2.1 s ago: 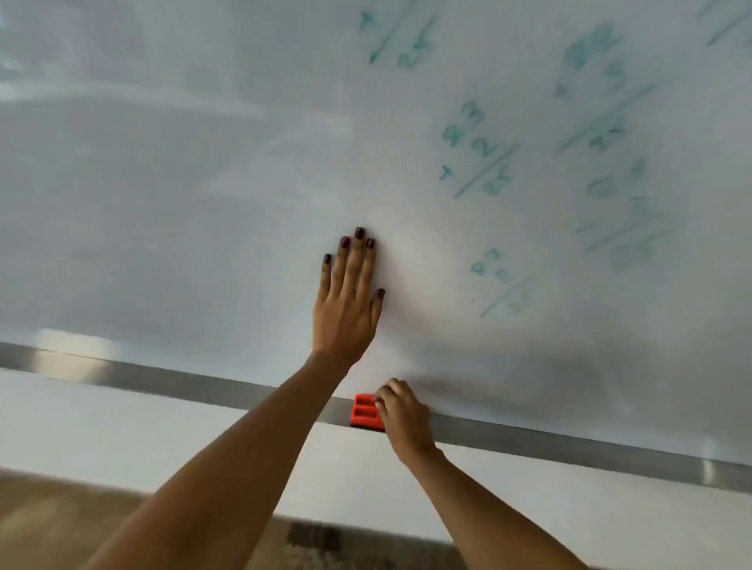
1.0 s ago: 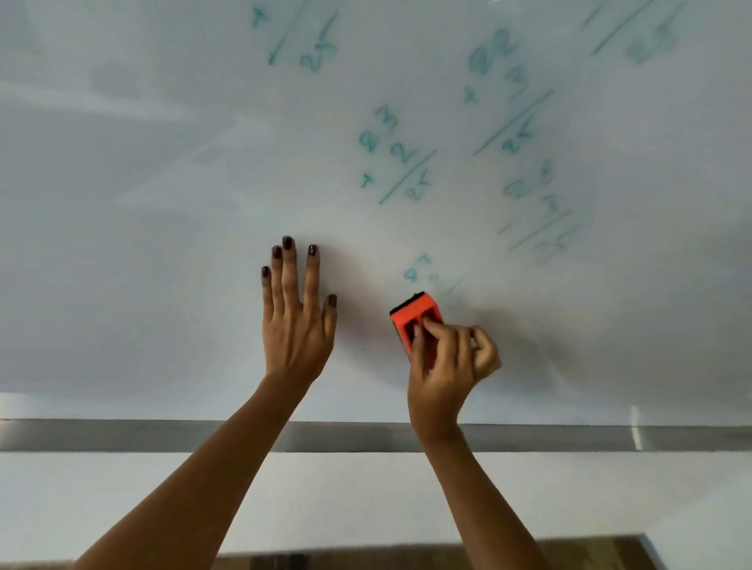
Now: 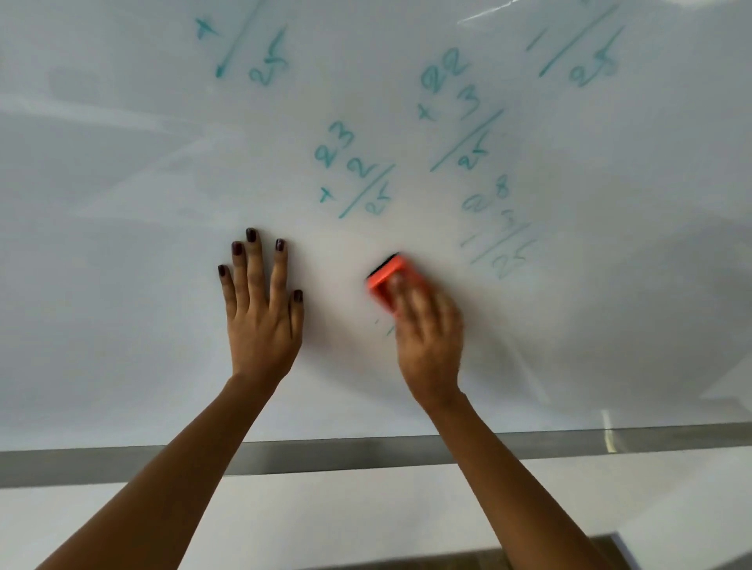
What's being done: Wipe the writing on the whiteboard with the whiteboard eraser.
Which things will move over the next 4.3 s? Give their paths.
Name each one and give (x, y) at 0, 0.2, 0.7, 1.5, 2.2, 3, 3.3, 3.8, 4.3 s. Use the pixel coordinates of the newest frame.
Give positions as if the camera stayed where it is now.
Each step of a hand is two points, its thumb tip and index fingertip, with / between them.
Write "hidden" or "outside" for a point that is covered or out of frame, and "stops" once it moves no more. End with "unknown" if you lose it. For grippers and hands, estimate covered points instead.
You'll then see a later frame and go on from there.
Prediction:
red whiteboard eraser: (407, 294) (404, 304) (474, 279) (433, 292) (417, 314) (529, 256) (540, 240) (504, 216) (464, 223)
left hand: (288, 284)/(268, 240) (289, 285)/(269, 240) (292, 286)/(257, 244) (299, 288)/(257, 249) (300, 291)/(258, 253) (302, 264)/(262, 225) (302, 265)/(262, 225) (301, 270)/(264, 227) (272, 237)/(224, 194)
right hand: (407, 308)/(400, 277) (405, 316)/(396, 290) (454, 290)/(484, 261) (427, 308)/(438, 278) (413, 322)/(399, 298) (509, 269)/(542, 238) (518, 250)/(559, 222) (488, 233)/(513, 197) (454, 244)/(467, 204)

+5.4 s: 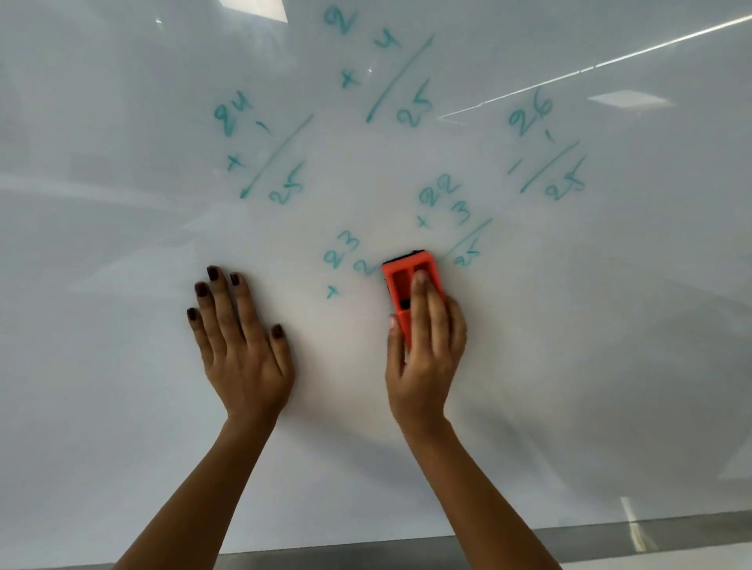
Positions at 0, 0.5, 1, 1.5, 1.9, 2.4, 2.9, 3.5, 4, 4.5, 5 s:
red whiteboard eraser: (416, 299) (344, 297) (385, 243) (489, 251) (490, 225) (414, 219) (457, 254) (594, 148) (508, 130) (451, 144) (433, 86)
left hand: (264, 319)/(223, 276) (261, 321)/(223, 277) (263, 320)/(225, 277) (261, 322)/(224, 279) (261, 323)/(224, 279) (262, 322)/(224, 278) (275, 313)/(237, 267) (292, 288)/(255, 240) (291, 290)/(256, 241) (292, 289)/(258, 240) (293, 291)/(263, 241)
right hand: (395, 317)/(418, 280) (340, 312)/(337, 274) (373, 265)/(388, 222) (467, 262)/(504, 226) (476, 242)/(499, 199) (406, 240)/(410, 195) (454, 268)/(449, 229) (569, 155)/(616, 113) (491, 150)/(518, 96) (440, 165)/(453, 111) (408, 108)/(438, 46)

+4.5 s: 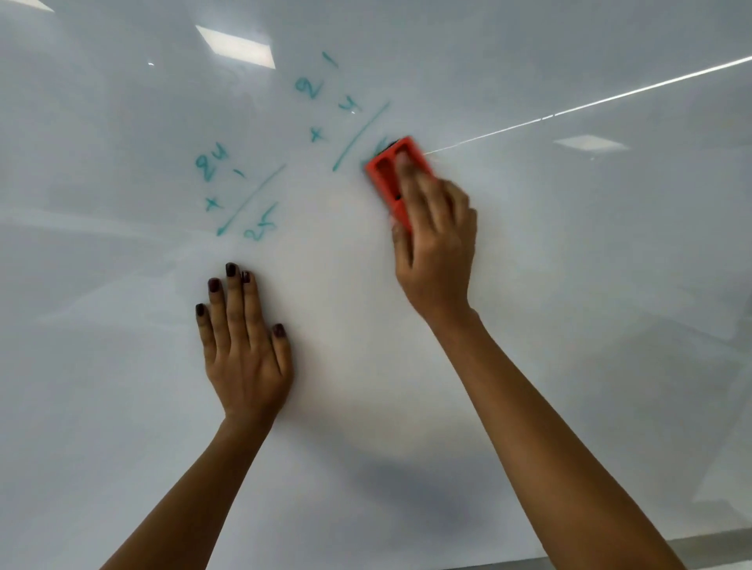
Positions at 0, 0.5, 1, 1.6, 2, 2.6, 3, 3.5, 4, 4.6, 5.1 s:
red whiteboard eraser: (408, 190) (390, 143) (363, 90) (307, 91) (289, 119) (363, 187) (299, 274) (462, 94) (341, 134) (234, 59) (450, 171)
left hand: (265, 319)/(234, 274) (266, 320)/(238, 274) (267, 321)/(239, 276) (231, 313)/(182, 269) (203, 325)/(155, 282) (201, 329)/(154, 286) (201, 330)/(156, 286) (205, 253)/(156, 198) (208, 257)/(165, 202) (209, 259)/(166, 204) (193, 270)/(145, 219)
right hand: (399, 207)/(409, 162) (370, 160)/(393, 111) (351, 113)/(367, 53) (294, 116)/(303, 54) (275, 142)/(286, 86) (345, 196)/(374, 157) (297, 292)/(286, 252) (445, 93)/(489, 53) (335, 157)/(342, 106) (223, 88)/(220, 17) (429, 178)/(465, 143)

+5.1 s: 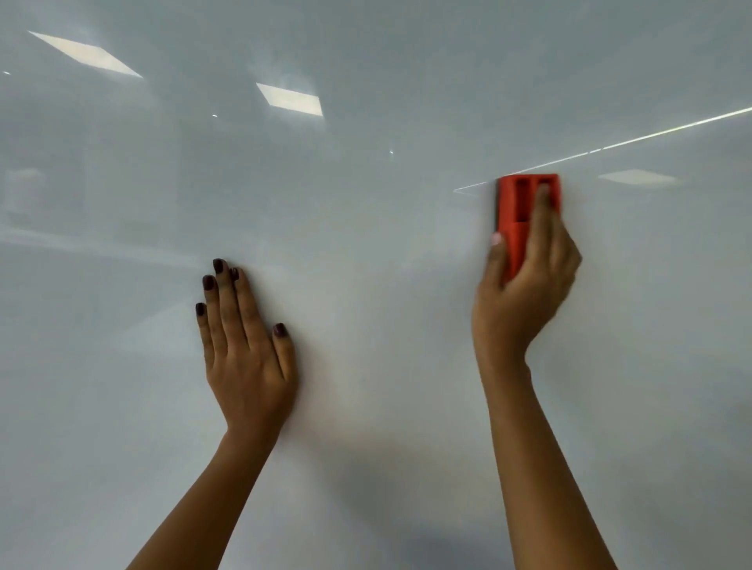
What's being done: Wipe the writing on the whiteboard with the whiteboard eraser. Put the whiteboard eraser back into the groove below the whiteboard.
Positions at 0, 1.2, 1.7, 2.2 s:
red whiteboard eraser: (528, 228) (407, 402) (344, 521) outside
left hand: (266, 321)/(228, 273) (235, 409)/(211, 360) (237, 410)/(209, 364) (271, 535)/(250, 480)
right hand: (505, 234)/(544, 200) (400, 419)/(402, 386) (345, 535)/(308, 515) outside

